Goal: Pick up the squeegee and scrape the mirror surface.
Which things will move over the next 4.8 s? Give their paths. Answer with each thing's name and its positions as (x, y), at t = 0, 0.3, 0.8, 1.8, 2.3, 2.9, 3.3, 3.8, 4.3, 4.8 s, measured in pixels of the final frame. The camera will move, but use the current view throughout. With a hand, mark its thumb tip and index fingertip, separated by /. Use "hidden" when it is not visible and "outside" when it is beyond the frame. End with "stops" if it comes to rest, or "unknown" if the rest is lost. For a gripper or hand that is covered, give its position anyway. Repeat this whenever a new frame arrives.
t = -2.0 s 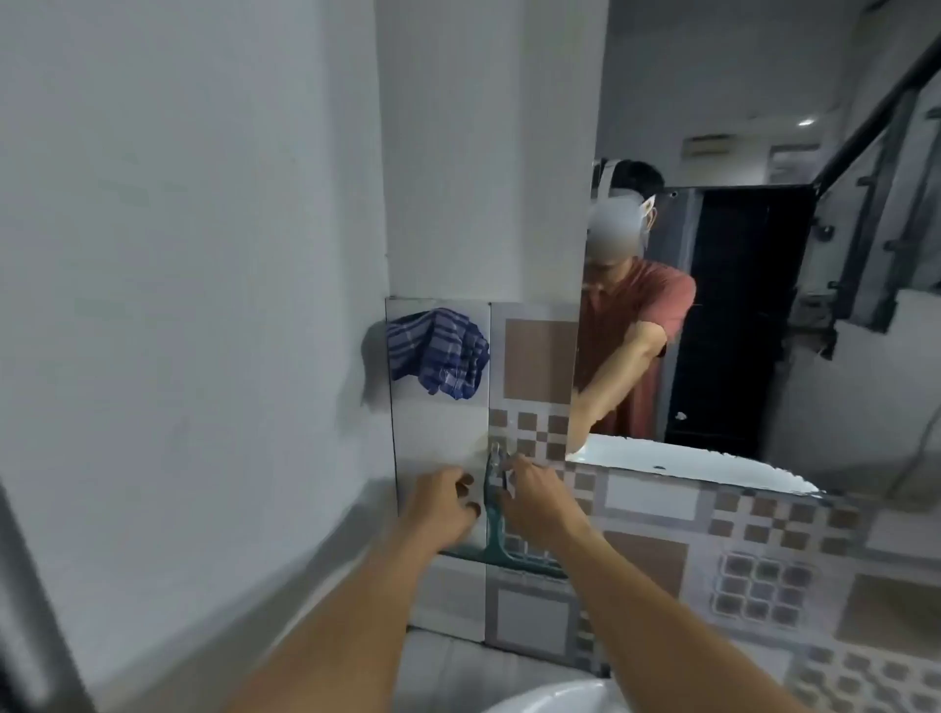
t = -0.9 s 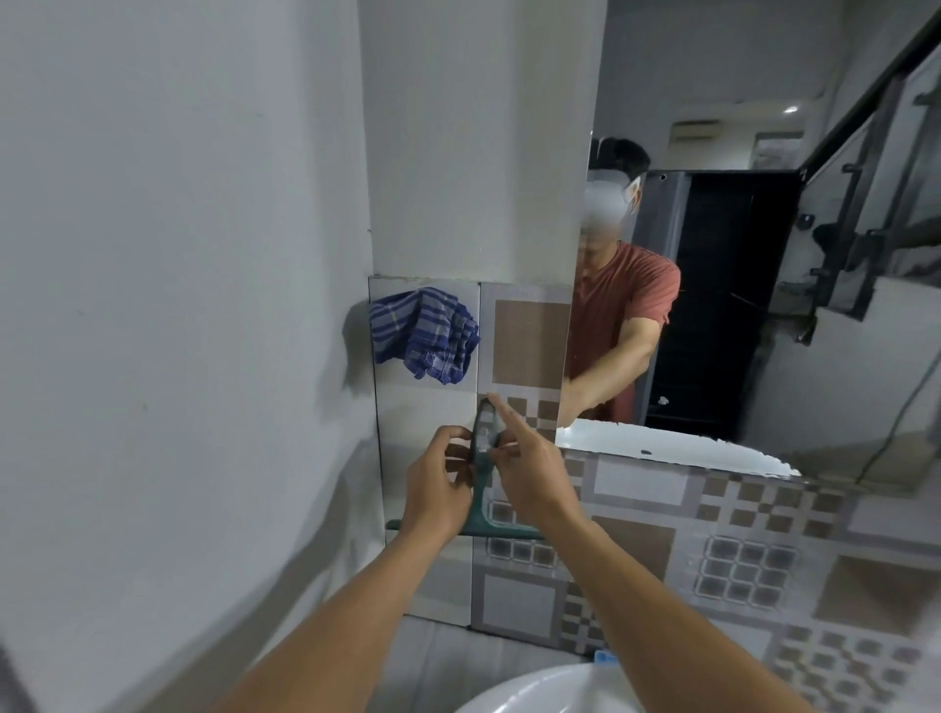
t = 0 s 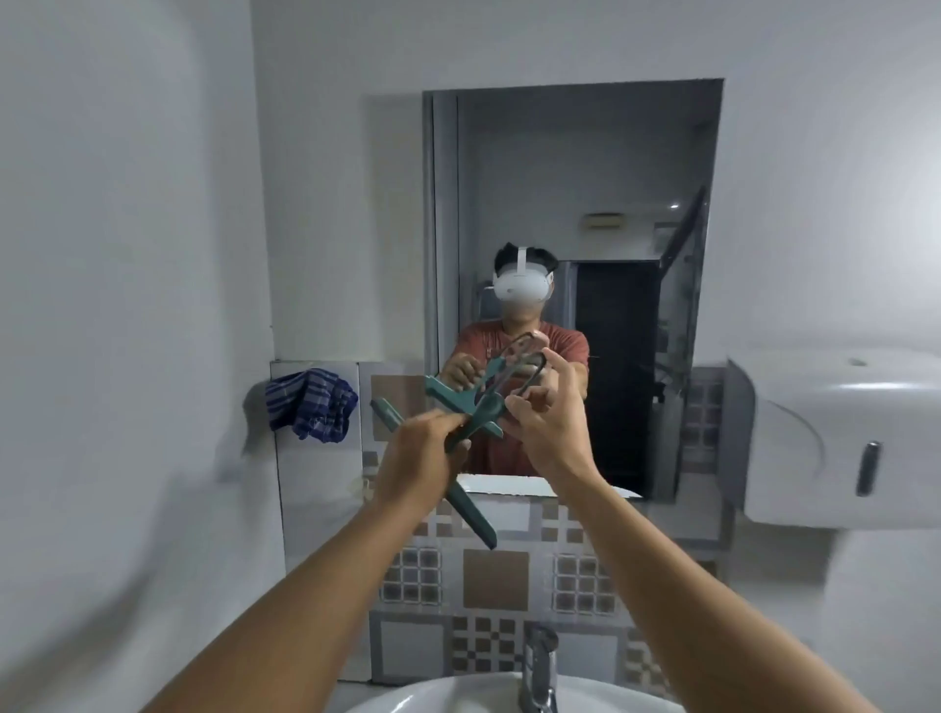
teal squeegee: (468, 429) (492, 352) (481, 252) (487, 177) (557, 172) (630, 170) (648, 174) (650, 197) (602, 247) (511, 261)
left hand: (465, 438)/(473, 421) (483, 356)/(501, 348) (490, 321)/(494, 292) (491, 360)/(500, 303) (489, 366)/(497, 308) (485, 377)/(495, 316) (484, 381)/(493, 319) (484, 357)/(491, 303) (470, 414)/(480, 347) (469, 421)/(471, 363)
right hand: (510, 400)/(541, 348) (534, 356)/(538, 313) (530, 265)/(526, 233) (535, 184)/(508, 154) (602, 195)/(590, 156) (681, 205)/(673, 164) (688, 218)/(690, 185) (646, 260)/(669, 228) (570, 282)/(615, 253) (478, 309)/(518, 274)

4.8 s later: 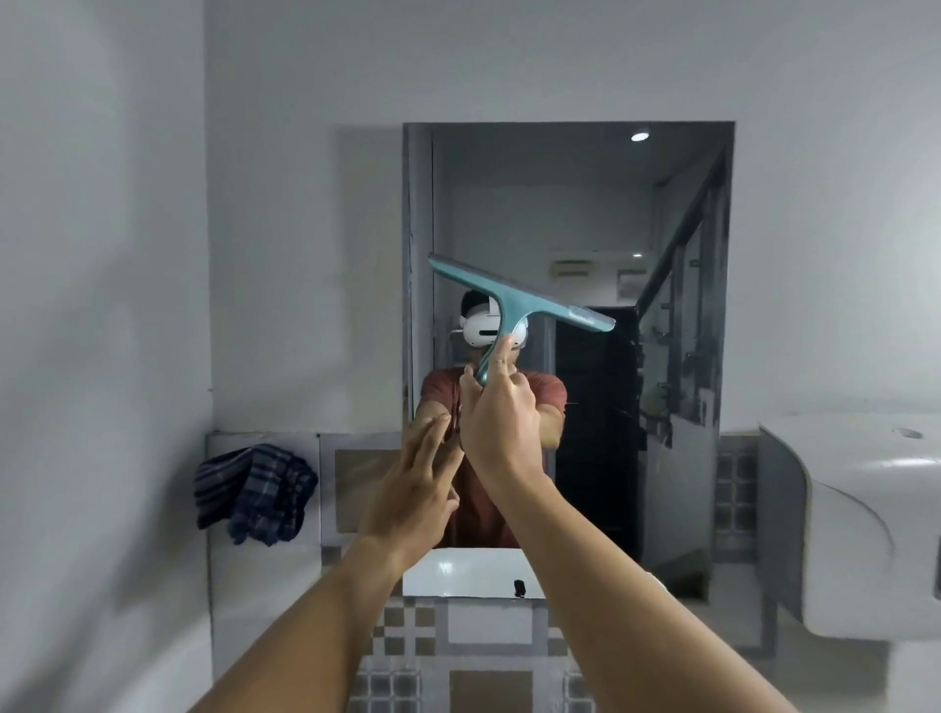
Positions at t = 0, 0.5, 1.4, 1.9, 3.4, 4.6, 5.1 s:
teal squeegee: (512, 315) (495, 322) (582, 321) (644, 348) (480, 449) (601, 452) (677, 467)
left hand: (458, 507)/(459, 433) (454, 511)/(459, 435) (457, 398)/(456, 350) (462, 367)/(468, 312) (439, 347)/(450, 295) (442, 405)/(455, 348) (452, 438)/(464, 371)
right hand: (471, 372)/(518, 329) (501, 389)/(509, 333) (656, 362)/(616, 309) (678, 418)/(672, 359) (457, 523)/(493, 462) (668, 519)/(632, 453) (717, 538)/(713, 476)

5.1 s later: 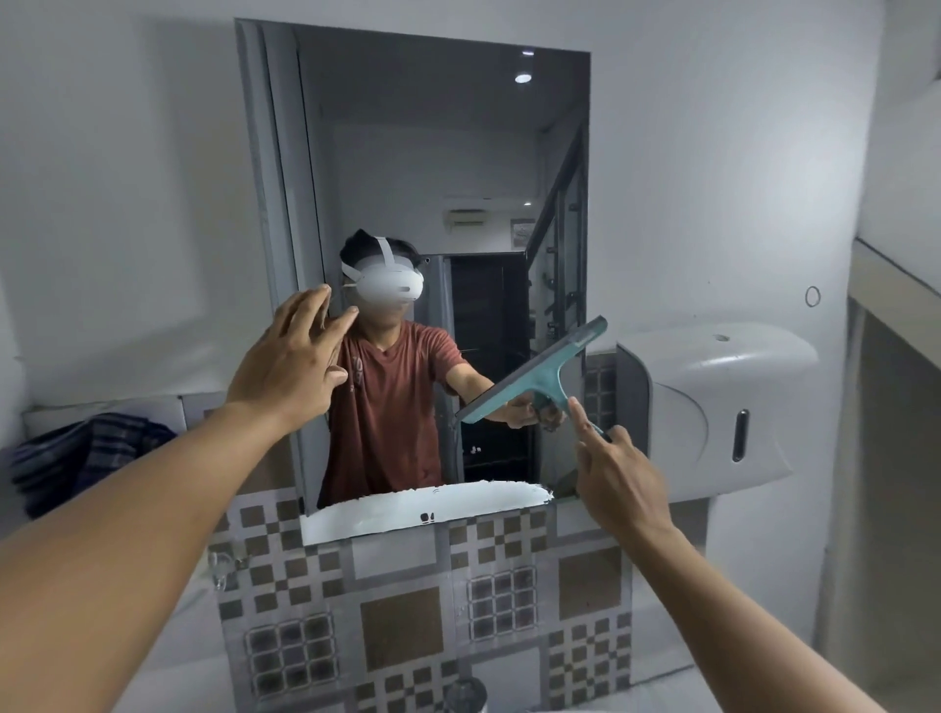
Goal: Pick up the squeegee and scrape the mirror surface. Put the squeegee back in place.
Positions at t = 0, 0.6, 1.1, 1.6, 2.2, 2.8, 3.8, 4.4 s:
teal squeegee: (550, 385) (540, 446) (530, 470) (481, 501) (379, 521) (381, 560) (424, 601) (469, 570)
left hand: (337, 383)/(344, 312) (333, 373)/(341, 305) (328, 367)/(339, 303) (324, 367)/(335, 304) (326, 367)/(335, 300) (337, 399)/(339, 329) (345, 445)/(355, 378) (486, 572)/(496, 549)
right hand: (583, 440)/(579, 388) (539, 513)/(555, 456) (506, 540)/(534, 478) (430, 532)/(481, 499) (326, 593)/(379, 531) (390, 664)/(391, 569) (432, 658)/(442, 624) (515, 584)/(514, 537)

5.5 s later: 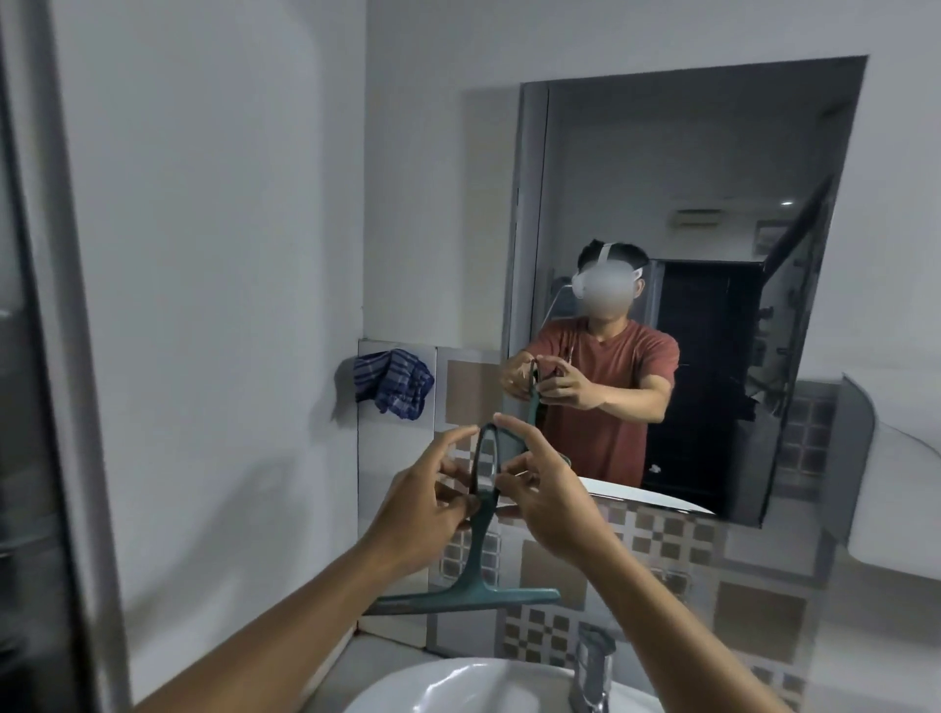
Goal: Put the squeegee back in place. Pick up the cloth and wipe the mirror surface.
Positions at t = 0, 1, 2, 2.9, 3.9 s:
teal squeegee: (478, 547) (414, 513) (423, 509) stops
blue plaid cloth: (394, 382) (394, 382) (394, 382) (403, 368) (583, 312)
left hand: (469, 500)/(481, 430) (424, 488)/(430, 441) (383, 397)/(388, 385) (386, 353)/(393, 333) (606, 261)/(611, 260)
right hand: (499, 475)/(492, 417) (442, 489)/(443, 438) (422, 399)/(426, 384) (415, 360)/(422, 350) (608, 294)/(612, 278)

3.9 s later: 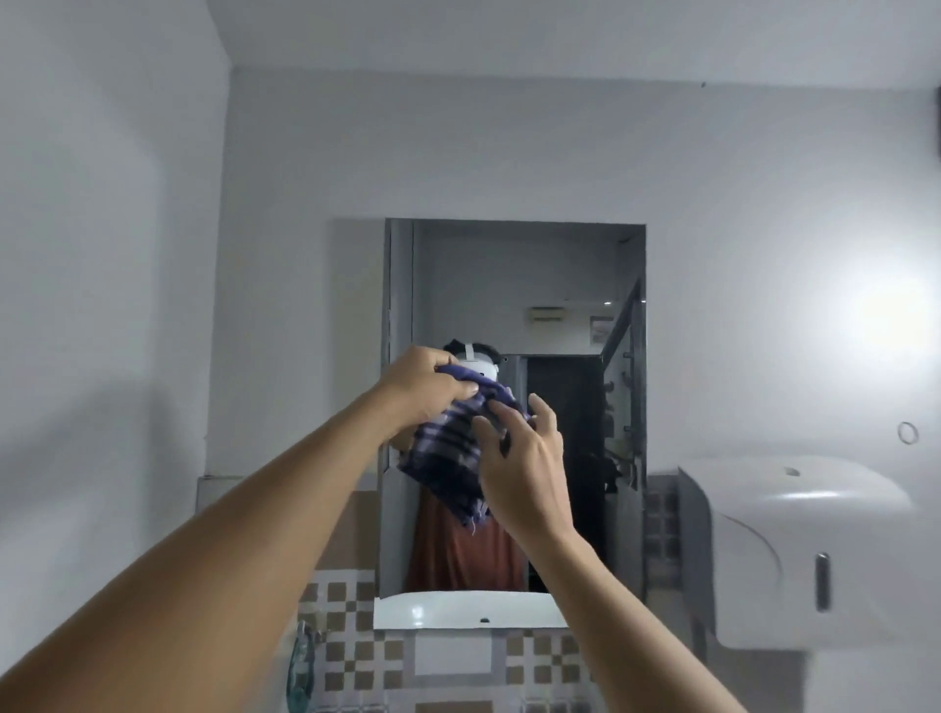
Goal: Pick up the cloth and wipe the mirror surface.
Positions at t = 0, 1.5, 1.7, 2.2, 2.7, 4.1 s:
blue plaid cloth: (459, 441) (425, 270) (443, 257) (539, 256) (607, 298) (429, 347)
left hand: (475, 389)/(479, 387) (469, 486)/(460, 404) (470, 478)/(461, 402) (468, 491)/(458, 406) (465, 491)/(459, 406) (437, 482)/(431, 427)
right hand: (480, 421)/(483, 402) (398, 274)/(402, 231) (418, 259)/(427, 217) (520, 248)/(535, 212) (592, 293)/(617, 260) (410, 375)/(383, 341)

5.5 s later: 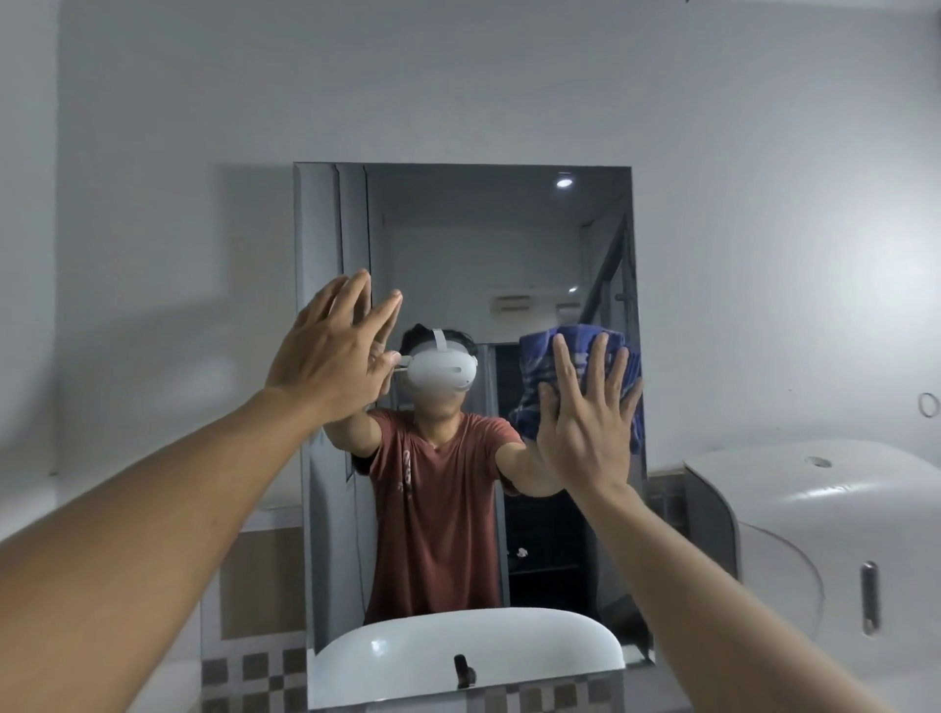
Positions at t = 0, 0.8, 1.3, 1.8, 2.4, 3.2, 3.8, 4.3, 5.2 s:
blue plaid cloth: (576, 385) (367, 418) (405, 485) (551, 424) (566, 499) (394, 577) (590, 517) (579, 607) (339, 654)
left hand: (395, 353)/(390, 290) (353, 310)/(365, 260) (360, 339)/(359, 283) (398, 421)/(389, 340) (368, 409)/(361, 339) (365, 423)/(375, 364) (402, 465)/(398, 395) (379, 460)/(379, 395) (337, 485)/(348, 430)
right hand: (549, 384)/(565, 336) (329, 442)/(330, 380) (376, 529)/(356, 466) (519, 436)/(525, 379) (534, 505)/(559, 458) (368, 627)/(345, 560) (563, 531)/(580, 476) (550, 614)/(571, 559) outside/(272, 667)

